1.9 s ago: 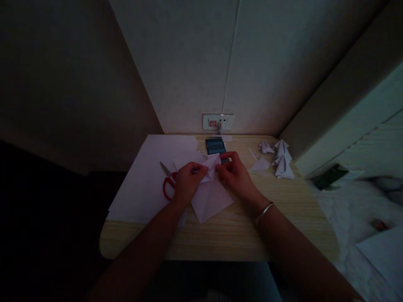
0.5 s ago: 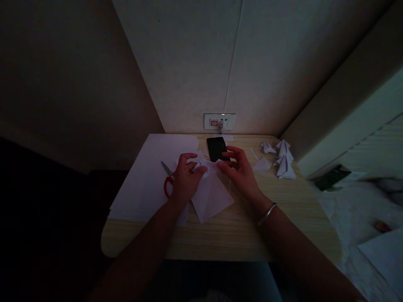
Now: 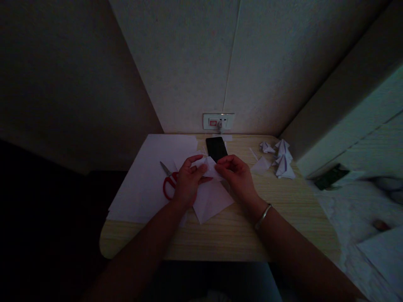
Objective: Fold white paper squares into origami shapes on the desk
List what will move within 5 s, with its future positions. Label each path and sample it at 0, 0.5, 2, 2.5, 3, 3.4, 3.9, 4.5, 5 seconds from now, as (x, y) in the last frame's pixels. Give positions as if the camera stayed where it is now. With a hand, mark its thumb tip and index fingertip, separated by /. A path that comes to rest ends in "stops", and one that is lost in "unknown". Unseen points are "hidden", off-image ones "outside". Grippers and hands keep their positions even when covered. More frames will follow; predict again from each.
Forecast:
white folded origami piece: (207, 167) (208, 169) (205, 187) (205, 187) (205, 187) (211, 183) (211, 176) (211, 178) (212, 175)
left hand: (207, 164)/(201, 156) (207, 163)/(207, 165) (205, 166)/(204, 165) (205, 166)/(205, 165) (205, 166)/(205, 165) (208, 167)/(209, 163) (212, 171)/(206, 155) (212, 173)/(205, 159) (210, 169)/(205, 162)
right hand: (217, 166)/(219, 163) (213, 175)/(211, 163) (212, 181)/(216, 180) (211, 182)/(216, 179) (210, 181)/(214, 180) (212, 171)/(217, 167) (213, 171)/(215, 162) (213, 169)/(214, 171) (218, 165)/(219, 169)

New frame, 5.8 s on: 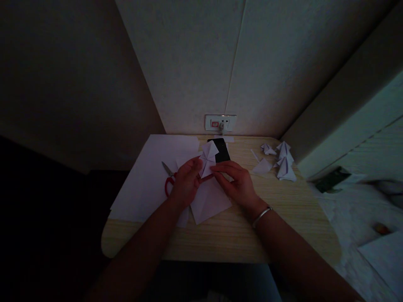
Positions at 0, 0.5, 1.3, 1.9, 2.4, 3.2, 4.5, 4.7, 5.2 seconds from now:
white folded origami piece: (208, 159) (210, 172) (209, 176) (208, 174) (213, 176) (215, 178) (210, 175) stops
left hand: (203, 160)/(205, 160) (213, 169)/(212, 170) (213, 171)/(213, 173) (212, 169)/(210, 174) (213, 169)/(211, 169) (212, 168)/(210, 174) (208, 165)/(206, 163) (209, 166)/(206, 167) (214, 170)/(211, 167)
right hand: (216, 174)/(209, 171) (218, 169)/(217, 167) (220, 169)/(218, 168) (215, 171)/(217, 177) (218, 167)/(219, 162) (215, 171)/(215, 168) (220, 167)/(219, 164) (218, 168)/(217, 165) (216, 169)/(217, 159)

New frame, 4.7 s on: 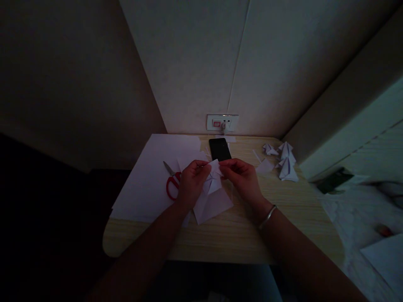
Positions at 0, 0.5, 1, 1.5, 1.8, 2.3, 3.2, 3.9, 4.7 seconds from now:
white folded origami piece: (213, 176) (214, 177) (213, 181) (214, 179) (215, 175) (204, 166) (207, 164) stops
left hand: (211, 166)/(209, 167) (216, 170)/(213, 167) (215, 169)/(212, 170) (217, 172)/(214, 172) (220, 176)/(218, 173) (209, 164)/(207, 163) (216, 172)/(211, 164) (214, 170)/(211, 162) (216, 171)/(212, 165)
right hand: (221, 168)/(220, 165) (219, 169)/(220, 160) (218, 173)/(217, 157) (219, 171)/(218, 156) (221, 166)/(221, 154) (214, 181)/(209, 176) (219, 166)/(223, 170) (217, 169)/(219, 171) (220, 168)/(220, 170)

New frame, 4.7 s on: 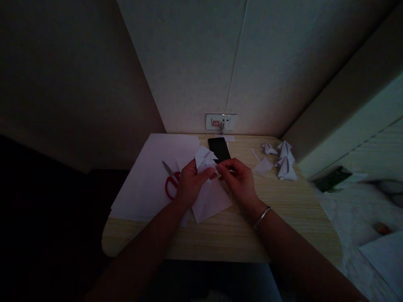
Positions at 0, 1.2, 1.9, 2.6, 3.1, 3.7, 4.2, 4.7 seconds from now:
left hand: (214, 170)/(210, 164) (213, 168)/(210, 166) (212, 169)/(208, 169) (214, 169)/(210, 167) (209, 165)/(205, 162) (213, 167)/(211, 169) (209, 165)/(206, 171) (210, 165)/(206, 166)
right hand: (219, 167)/(219, 169) (215, 170)/(219, 172) (215, 168)/(216, 173) (215, 168)/(216, 174) (211, 171)/(214, 174) (215, 173)/(214, 172) (213, 178)/(208, 172) (214, 173)/(212, 171)

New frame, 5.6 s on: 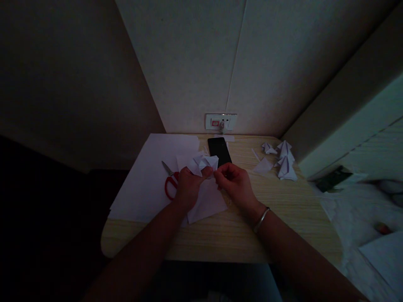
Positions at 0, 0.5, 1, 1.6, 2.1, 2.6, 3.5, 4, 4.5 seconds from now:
white folded origami piece: (205, 164) (206, 163) (203, 162) (212, 155) (213, 154) (213, 156) (199, 154) (196, 151) (192, 150)
left hand: (213, 168)/(209, 168) (206, 161)/(211, 159) (204, 160)/(207, 162) (212, 173)/(210, 166) (212, 174)/(211, 166) (212, 174)/(211, 173) (201, 165)/(193, 160) (198, 162)/(191, 157) (196, 161)/(187, 156)
right hand: (214, 172)/(216, 177) (217, 175)/(213, 171) (215, 179)/(207, 173) (220, 172)/(219, 167) (220, 173)/(218, 169) (220, 174)/(221, 175) (217, 158)/(225, 154) (213, 157)/(227, 140) (217, 155)/(225, 141)

